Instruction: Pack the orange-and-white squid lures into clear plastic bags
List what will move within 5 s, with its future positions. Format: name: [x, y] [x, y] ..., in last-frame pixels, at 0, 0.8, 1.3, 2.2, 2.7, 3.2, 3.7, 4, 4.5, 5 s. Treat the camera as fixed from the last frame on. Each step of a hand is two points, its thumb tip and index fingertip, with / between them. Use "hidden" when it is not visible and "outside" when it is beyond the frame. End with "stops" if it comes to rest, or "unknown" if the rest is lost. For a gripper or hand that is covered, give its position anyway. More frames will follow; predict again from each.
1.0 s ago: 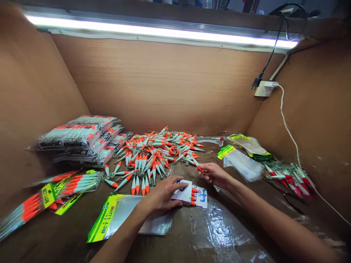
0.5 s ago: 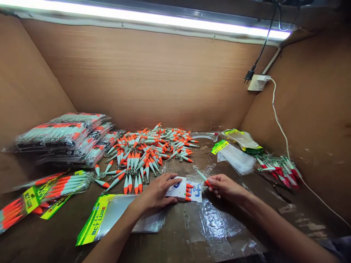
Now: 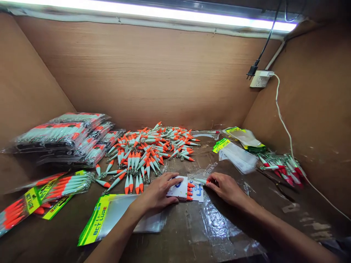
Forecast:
orange-and-white squid lure: [201, 180] [190, 178] hidden hidden hidden hidden hidden hidden hidden hidden
folded white card with blue lettering: [185, 189] [185, 186] [180, 187] [202, 192] [197, 187] [198, 188] [210, 194] [210, 194] [212, 182] [212, 193]
bunch of orange-and-white squid lures: [190, 191] [191, 188] [193, 186] [198, 183] [198, 187] [200, 186] [202, 189] [202, 189] [209, 180] [209, 191]
clear plastic bag with yellow-green header: [129, 214] [129, 214] [129, 214] [129, 214] [129, 214] [129, 219] [139, 214] [162, 197] [169, 198] [170, 205]
left hand: [176, 200]/[184, 180] [178, 200]/[184, 182] [177, 198]/[180, 172] [145, 207]/[148, 192] [143, 202]/[144, 190] [137, 194]/[141, 192] [169, 187]/[165, 166] [172, 179]/[172, 186] [173, 180]/[173, 186] [177, 189]/[175, 195]
right hand: [207, 183]/[208, 184] [193, 178]/[192, 179] [186, 190]/[181, 175] [214, 197]/[209, 176] [211, 198]/[198, 183] [206, 191]/[199, 175] [173, 188]/[173, 189] [194, 175]/[194, 180] [219, 189]/[213, 168] [221, 198]/[214, 176]

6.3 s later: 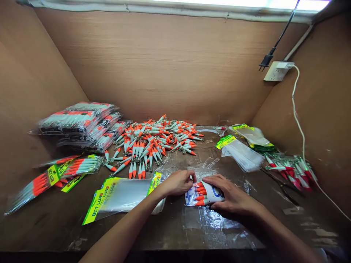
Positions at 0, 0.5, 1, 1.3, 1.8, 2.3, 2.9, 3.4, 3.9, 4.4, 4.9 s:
folded white card with blue lettering: [205, 194] [206, 191] [207, 191] [206, 194] [206, 194] [203, 195] [195, 194] [194, 193] [196, 195] [183, 162] [168, 167]
bunch of orange-and-white squid lures: [201, 194] [203, 191] [204, 191] [203, 194] [203, 194] [199, 195] [190, 194] [190, 194] [188, 196] hidden hidden
clear plastic bag with yellow-green header: [174, 188] [177, 185] [178, 185] [177, 186] [177, 184] [176, 186] [174, 190] [176, 190] [177, 190] [172, 181] [174, 184]
left hand: [191, 183]/[196, 183] [189, 183]/[190, 186] [188, 182]/[187, 184] [197, 180]/[190, 182] [194, 181]/[187, 185] [197, 182]/[196, 178] [194, 215]/[191, 188] [191, 218]/[190, 189] [193, 218]/[192, 183] [195, 183]/[193, 159] [173, 172]/[186, 158]
right hand: [214, 207]/[204, 181] [213, 208]/[205, 179] [215, 204]/[205, 177] [213, 206]/[205, 178] [215, 206]/[205, 179] [208, 208]/[202, 181] [205, 207]/[198, 189] [206, 207]/[203, 192] [208, 208]/[199, 189] [214, 179]/[216, 154] [209, 174]/[207, 154]

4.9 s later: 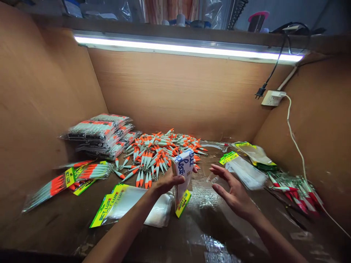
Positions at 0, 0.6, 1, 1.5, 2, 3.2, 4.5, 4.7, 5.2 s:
folded white card with blue lettering: [183, 171] [200, 154] [219, 167] [219, 170] stops
bunch of orange-and-white squid lures: hidden [184, 189] [186, 188] [191, 186] [194, 184] [195, 190] [196, 187] stops
clear plastic bag with yellow-green header: [184, 190] [185, 195] [187, 194] [192, 190] [194, 192] [194, 197] [194, 192] stops
left hand: [184, 178]/[194, 168] [178, 170]/[191, 162] [182, 170]/[192, 160] [198, 182]/[199, 178] [202, 190]/[199, 184] [203, 192]/[199, 188] [203, 190]/[200, 184] stops
right hand: [214, 184]/[213, 166] [209, 147]/[208, 146] [205, 179]/[204, 174] [197, 182]/[196, 185] [198, 182]/[204, 188] [209, 180]/[203, 176] [210, 177]/[205, 170] [210, 180]/[204, 172] [208, 180]/[204, 175]

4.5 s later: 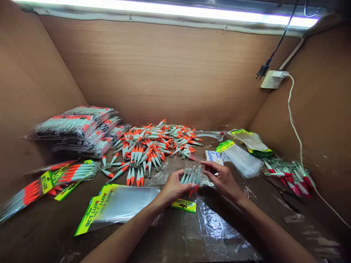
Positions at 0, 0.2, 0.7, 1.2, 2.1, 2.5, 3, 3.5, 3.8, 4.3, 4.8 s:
left hand: [197, 185]/[194, 178] [197, 186]/[195, 179] [196, 186]/[193, 180] [196, 183]/[191, 180] [195, 181]/[191, 183] [196, 183]/[192, 182] [193, 177]/[189, 174] [195, 179]/[189, 180] [196, 182]/[194, 178] [195, 184]/[193, 180] [193, 180]/[191, 178]
right hand: [205, 171]/[200, 164] [204, 175]/[198, 167] [203, 174]/[198, 169] [205, 172]/[201, 169] [204, 174]/[198, 170] [205, 173]/[198, 171] [206, 167]/[205, 158] [197, 181]/[194, 177] [196, 182]/[195, 181] [195, 183]/[192, 182] [195, 180]/[193, 180]

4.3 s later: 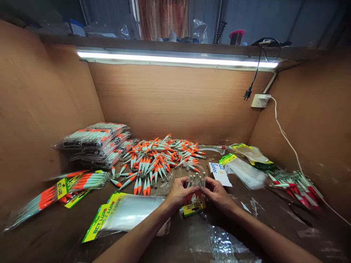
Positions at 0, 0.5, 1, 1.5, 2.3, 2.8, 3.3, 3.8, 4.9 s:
bunch of orange-and-white squid lures: [195, 190] [196, 186] [195, 184] [196, 183] [198, 188] [199, 193] [199, 191] [200, 190] [200, 195]
left hand: [201, 187]/[199, 186] [199, 185]/[197, 186] [201, 188]/[199, 186] [202, 188]/[201, 190] [201, 188]/[197, 193] [202, 192]/[197, 194] [202, 193]/[197, 192] [200, 190]/[196, 192] [199, 190]/[199, 191]
right hand: [201, 186]/[198, 188] [201, 185]/[199, 186] [201, 184]/[199, 187] [211, 176]/[205, 170] [209, 181]/[205, 178] [209, 182]/[206, 180] [210, 181]/[206, 180] [211, 177]/[205, 174] [212, 182]/[207, 180]

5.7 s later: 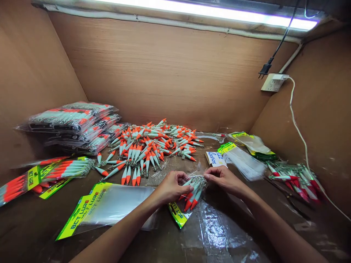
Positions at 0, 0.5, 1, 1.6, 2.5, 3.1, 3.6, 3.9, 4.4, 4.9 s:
bunch of orange-and-white squid lures: [194, 192] [193, 192] [189, 174] [192, 177] [190, 179] [194, 179] [193, 181] [195, 179] stops
clear plastic bag with yellow-green header: [189, 198] [189, 198] [189, 181] [191, 183] [189, 185] [192, 186] [192, 186] [193, 185] [191, 180] [192, 180]
left hand: [194, 188]/[190, 184] [195, 191]/[191, 186] [192, 174]/[189, 168] [195, 178]/[192, 178] [194, 176]/[194, 174] [198, 180]/[196, 176] [196, 176]/[194, 178] [197, 177]/[194, 179] [194, 177]/[192, 181] [195, 181]/[193, 183]
right hand: [204, 175]/[204, 181] [205, 179]/[209, 188] [199, 175]/[195, 172] [194, 181]/[192, 181] [195, 181]/[195, 179] [198, 179]/[199, 179] [196, 178]/[193, 176] [197, 175]/[195, 176] [210, 168]/[206, 165] [214, 169]/[211, 167]

